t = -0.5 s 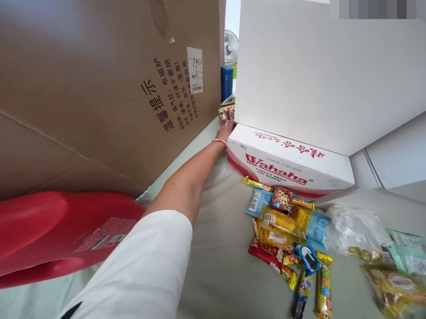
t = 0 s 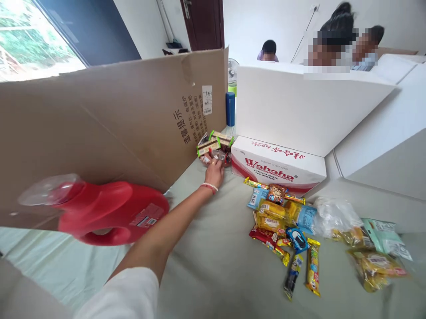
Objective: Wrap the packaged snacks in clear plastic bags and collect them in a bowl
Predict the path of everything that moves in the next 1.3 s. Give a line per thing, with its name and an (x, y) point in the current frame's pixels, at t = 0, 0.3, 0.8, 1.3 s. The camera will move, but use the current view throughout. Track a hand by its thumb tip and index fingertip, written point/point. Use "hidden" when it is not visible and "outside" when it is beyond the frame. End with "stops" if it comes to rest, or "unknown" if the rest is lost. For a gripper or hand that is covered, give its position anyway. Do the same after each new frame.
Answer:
pink plastic bowl: (216, 151) (202, 190) (207, 222) (254, 305)
left hand: (222, 168)/(224, 166) (208, 218)/(211, 213) (221, 260)/(216, 257) outside

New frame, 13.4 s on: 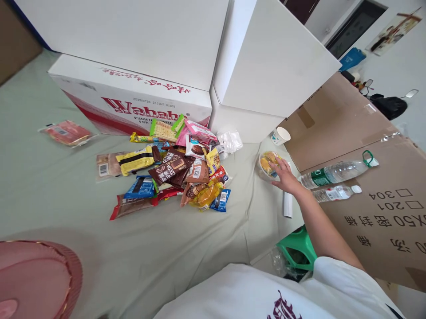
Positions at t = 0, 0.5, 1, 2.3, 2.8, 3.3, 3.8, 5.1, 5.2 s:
clear plastic bag: hidden hidden (241, 160) (205, 239) (210, 243) (192, 231) (198, 237) (196, 241) (193, 238)
right hand: (270, 181)/(268, 163) (255, 142)/(254, 142) (249, 166)/(252, 170) (218, 237)/(218, 227) (243, 221)/(245, 219) (201, 235)/(199, 235) (212, 231)/(212, 233) (200, 228)/(205, 227) (207, 218)/(212, 220)

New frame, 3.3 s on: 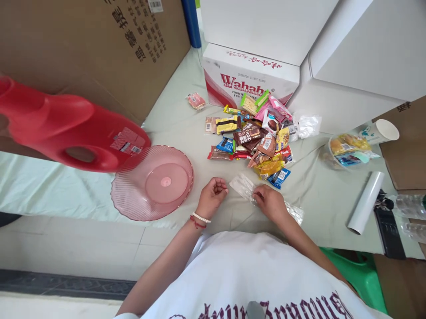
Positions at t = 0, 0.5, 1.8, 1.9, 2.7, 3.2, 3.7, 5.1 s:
clear plastic bag: (248, 189) (249, 193) (250, 188) (248, 185) (250, 188) (259, 190) (251, 220) (272, 225)
left hand: (230, 190)/(226, 183) (242, 202)/(250, 203) (245, 194)/(244, 194) (241, 189)/(238, 190) (227, 173)/(226, 176) (248, 196)/(243, 201) (220, 211)/(215, 201) (221, 180)/(216, 184)
right hand: (254, 195)/(252, 194) (263, 196)/(262, 198) (260, 184)/(262, 187) (267, 180)/(269, 185) (271, 180)/(273, 183) (282, 171)/(283, 174) (271, 186)/(272, 189) (294, 191)/(295, 193)

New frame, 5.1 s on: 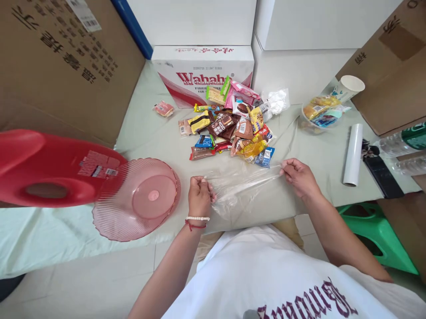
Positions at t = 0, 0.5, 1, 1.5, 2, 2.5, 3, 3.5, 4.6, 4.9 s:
clear plastic bag: (244, 188) (256, 185) (258, 189) (251, 192) (236, 202) (236, 202) (236, 202) (236, 202) (231, 188) (230, 188)
brown snack packet with barcode: (244, 128) (244, 128) (244, 128) (244, 128) (241, 128) (248, 163) (241, 198) stops
left hand: (207, 176)/(204, 181) (209, 180)/(207, 185) (215, 189)/(214, 185) (231, 209)/(230, 190) (232, 210)/(231, 190) (230, 201)/(230, 183) (217, 202)/(216, 185) (206, 211)/(206, 194) (205, 216)/(209, 216) (207, 193)/(207, 194)
right hand: (280, 162)/(284, 165) (266, 182)/(269, 166) (279, 187)/(276, 174) (292, 175)/(289, 173) (238, 132)/(243, 123) (258, 162)/(248, 154) (245, 208)/(236, 195) (239, 206)/(231, 196) (275, 207)/(268, 207) (267, 173)/(262, 170)

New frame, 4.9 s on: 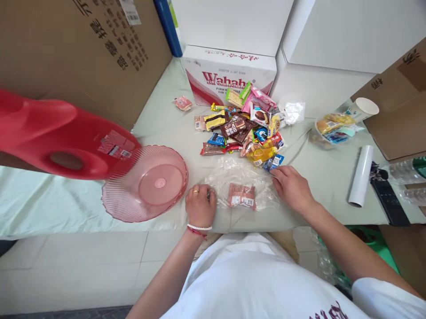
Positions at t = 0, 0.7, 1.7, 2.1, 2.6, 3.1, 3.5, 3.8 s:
clear plastic bag: (241, 184) (226, 188) (230, 186) (224, 198) (223, 199) (232, 199) (251, 196) (251, 198)
left hand: (211, 189)/(211, 190) (230, 197)/(234, 188) (229, 200)/(238, 189) (231, 200)/(239, 189) (203, 186)/(203, 174) (229, 201)/(229, 202) (250, 200)/(257, 194) (247, 197)/(250, 192)
right hand: (274, 179)/(269, 175) (243, 182)/(234, 178) (244, 161)/(244, 160) (245, 194)/(242, 192) (245, 210)/(228, 203) (241, 216)/(231, 201) (251, 210)/(245, 212) (268, 197)/(267, 193)

